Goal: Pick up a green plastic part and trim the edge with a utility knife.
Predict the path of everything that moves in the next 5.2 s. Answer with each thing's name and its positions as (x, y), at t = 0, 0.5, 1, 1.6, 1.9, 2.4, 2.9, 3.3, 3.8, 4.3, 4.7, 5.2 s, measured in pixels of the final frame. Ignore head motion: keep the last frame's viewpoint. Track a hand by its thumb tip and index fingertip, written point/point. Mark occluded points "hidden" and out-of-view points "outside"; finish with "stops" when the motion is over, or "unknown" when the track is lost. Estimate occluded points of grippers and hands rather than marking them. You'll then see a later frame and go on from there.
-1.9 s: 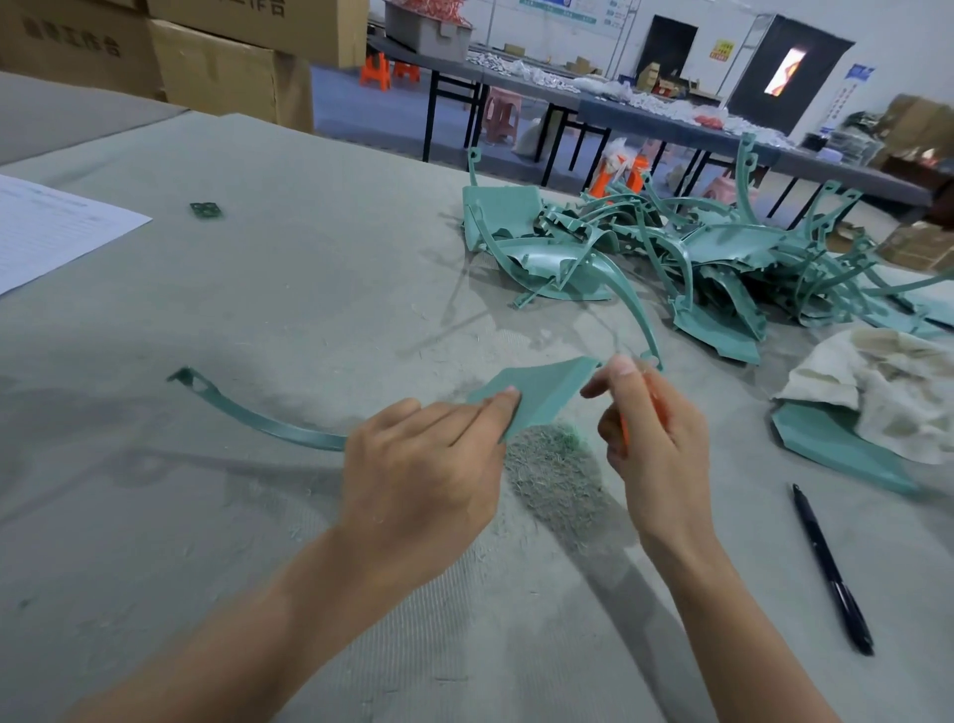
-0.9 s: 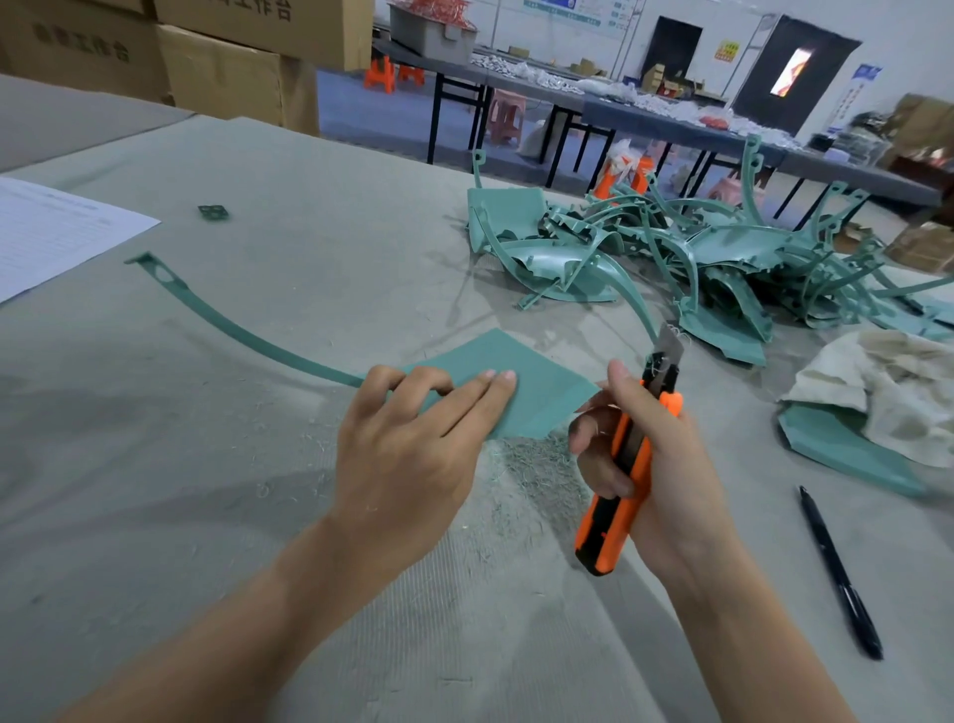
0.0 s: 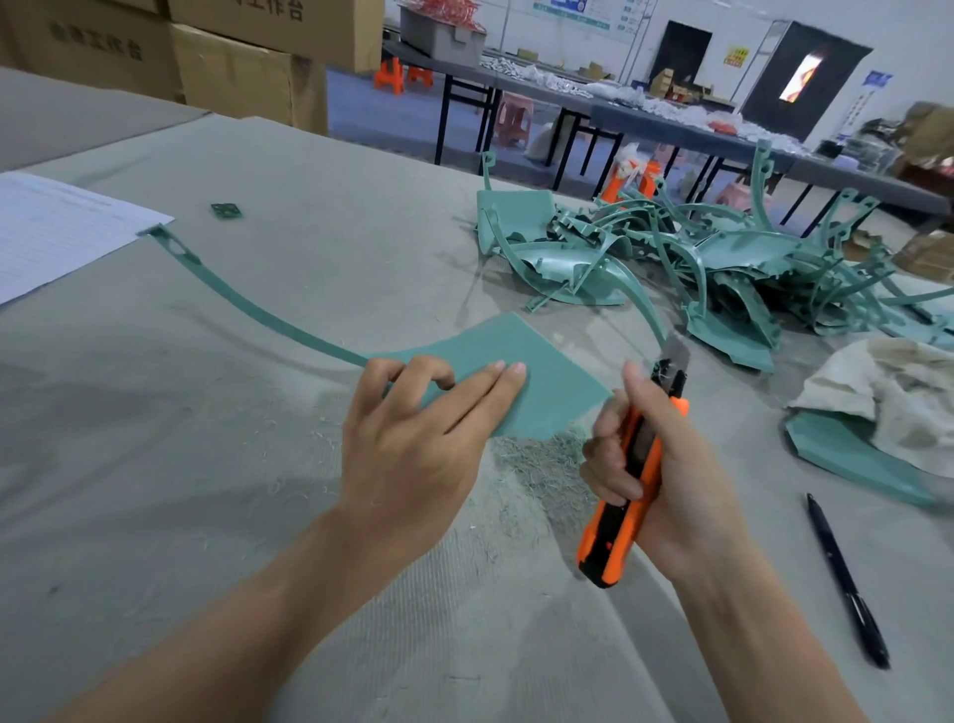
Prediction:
green plastic part with a long curved arm: (504, 362) (552, 357) (493, 339) (511, 348) (506, 345) (543, 355) (533, 359) (560, 374) (541, 367) (586, 399) (527, 352) (550, 369)
orange and black utility knife: (638, 462) (619, 455) (542, 452) (551, 429) (534, 456) (610, 398) (571, 441) (638, 400) (607, 422) (691, 413) (597, 436) (627, 407)
left hand: (475, 371)/(508, 352) (523, 445)/(517, 365) (494, 397)/(477, 387) (500, 428)/(500, 388) (513, 411)/(478, 404) (512, 438)/(521, 363) (503, 423)/(485, 398) (520, 447)/(538, 398) (506, 433)/(506, 423) (515, 482)/(558, 411) (500, 430)/(506, 395) (510, 454)/(530, 395)
right hand: (616, 368)/(596, 433) (546, 432)/(546, 439) (500, 440)/(549, 482) (515, 409)/(547, 465) (489, 438)/(531, 484) (579, 379)/(604, 444) (531, 419)/(567, 473) (601, 379)/(626, 440) (564, 394)/(603, 456) (690, 349)/(681, 416) (553, 407)/(583, 467) (590, 380)/(618, 449)

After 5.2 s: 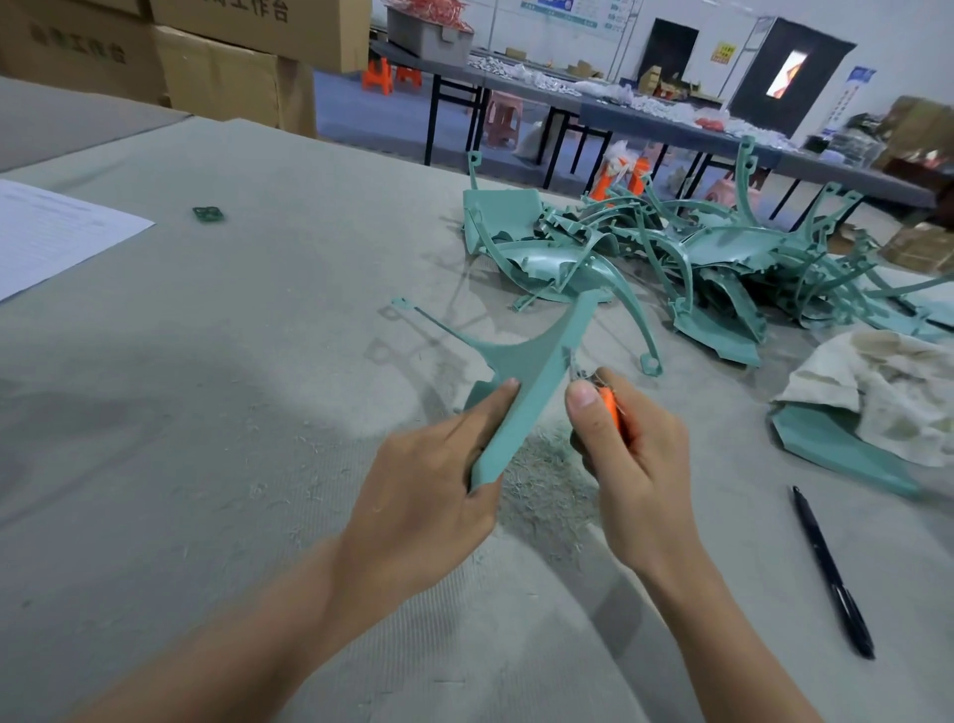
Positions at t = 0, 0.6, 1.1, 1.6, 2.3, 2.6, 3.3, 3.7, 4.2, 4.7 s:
green plastic part with a long curved arm: (532, 368) (514, 356) (558, 389) (575, 402) (544, 374) (542, 376) (548, 373) (539, 366) (532, 363) (543, 368)
orange and black utility knife: (607, 405) (573, 428) (645, 407) (677, 402) (696, 424) (712, 418) (688, 436) (696, 426) (687, 419) (697, 431)
left hand: (494, 454)/(513, 394) (489, 430)/(492, 402) (494, 482)/(532, 409) (505, 489)/(545, 415) (475, 425)/(505, 374) (475, 429)/(505, 374) (474, 422)/(511, 373) (459, 408)/(498, 362) (458, 414)/(493, 361) (470, 409)/(506, 367)
right hand: (569, 379)/(599, 448) (530, 401)/(568, 466) (624, 364)/(636, 431) (676, 340)/(658, 412) (639, 357)/(655, 412) (672, 353)/(660, 388) (672, 347)/(626, 387) (628, 382)/(626, 395) (620, 374)/(621, 390) (651, 372)/(643, 340)

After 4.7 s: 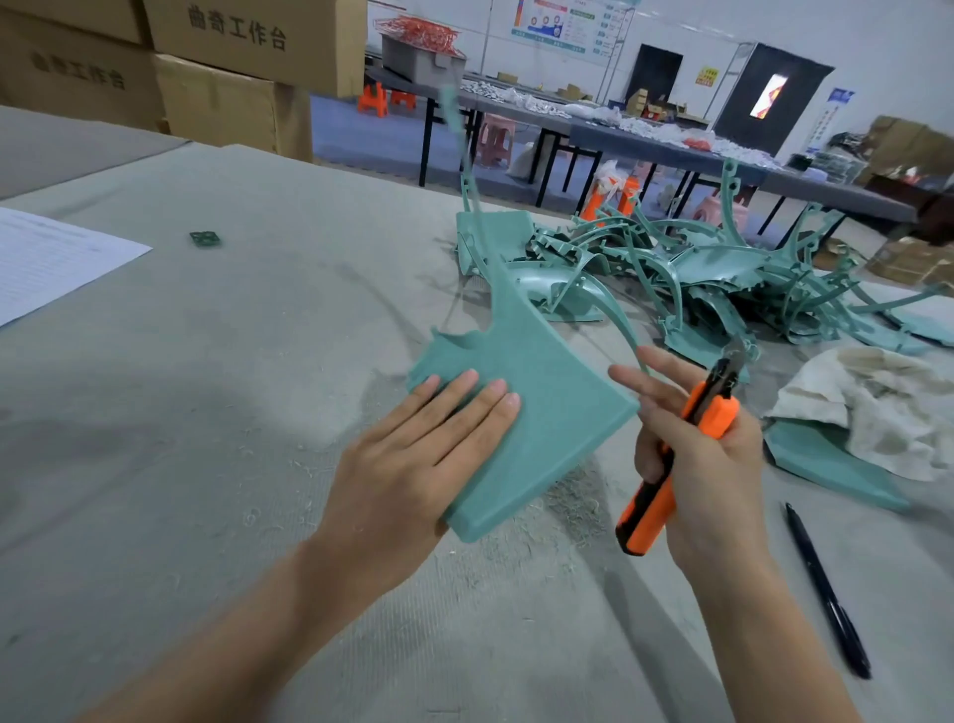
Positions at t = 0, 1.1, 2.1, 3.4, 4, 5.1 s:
green plastic part with a long curved arm: (534, 391) (503, 438) (508, 436) (507, 341) (506, 341) (510, 363)
orange and black utility knife: (686, 450) (636, 469) (635, 472) (509, 454) (511, 459) (577, 448)
left hand: (462, 432)/(498, 390) (442, 385)/(457, 401) (424, 371)/(460, 378) (456, 415)/(472, 386) (472, 423)/(485, 391) (469, 423)/(482, 376)
right hand: (640, 392)/(631, 361) (557, 431)/(558, 438) (577, 430)/(584, 433) (464, 437)/(486, 465) (458, 442)/(486, 465) (492, 429)/(507, 428)

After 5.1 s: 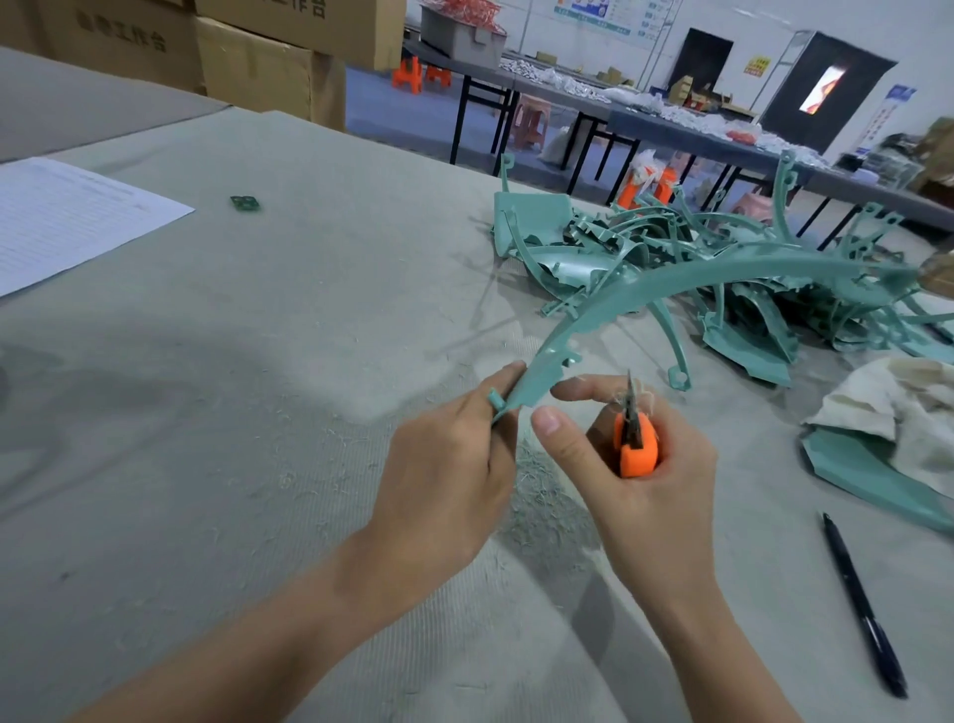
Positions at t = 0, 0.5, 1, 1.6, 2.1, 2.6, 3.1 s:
green plastic part with a long curved arm: (559, 346) (561, 366) (539, 335) (540, 493) (549, 350) (393, 362) (346, 348)
orange and black utility knife: (635, 437) (638, 458) (696, 431) (726, 453) (693, 471) (629, 465) (610, 488)
left hand: (513, 405)/(528, 358) (515, 417)/(521, 371) (499, 388)/(502, 377) (530, 458)/(541, 471) (595, 491)/(606, 405) (515, 389)/(536, 432) (484, 358)/(515, 400)
right hand: (547, 411)/(558, 411) (572, 405)/(585, 454) (653, 377)/(626, 443) (696, 362)/(678, 379) (723, 361)/(676, 412) (587, 374)/(573, 397) (565, 406)/(592, 405)

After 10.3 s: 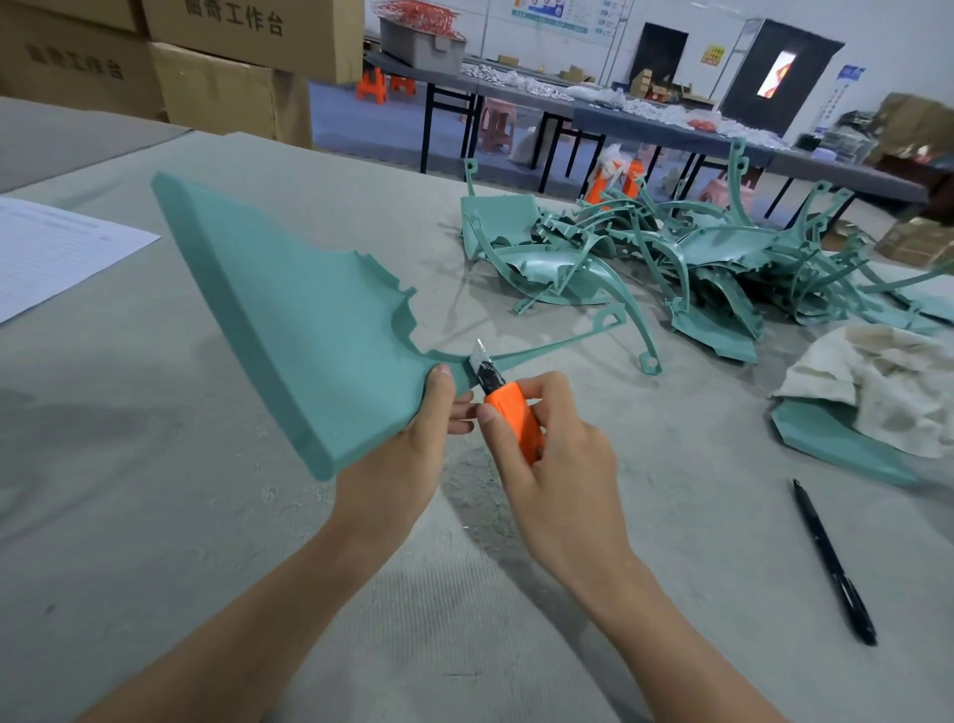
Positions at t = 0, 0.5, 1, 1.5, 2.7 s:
orange and black utility knife: (513, 417) (568, 400) (507, 419) (560, 404) (530, 416)
right hand: (479, 407)/(505, 407) (536, 387)/(565, 394) (477, 405)/(503, 411) (532, 392)/(560, 402) (502, 403)/(526, 411)

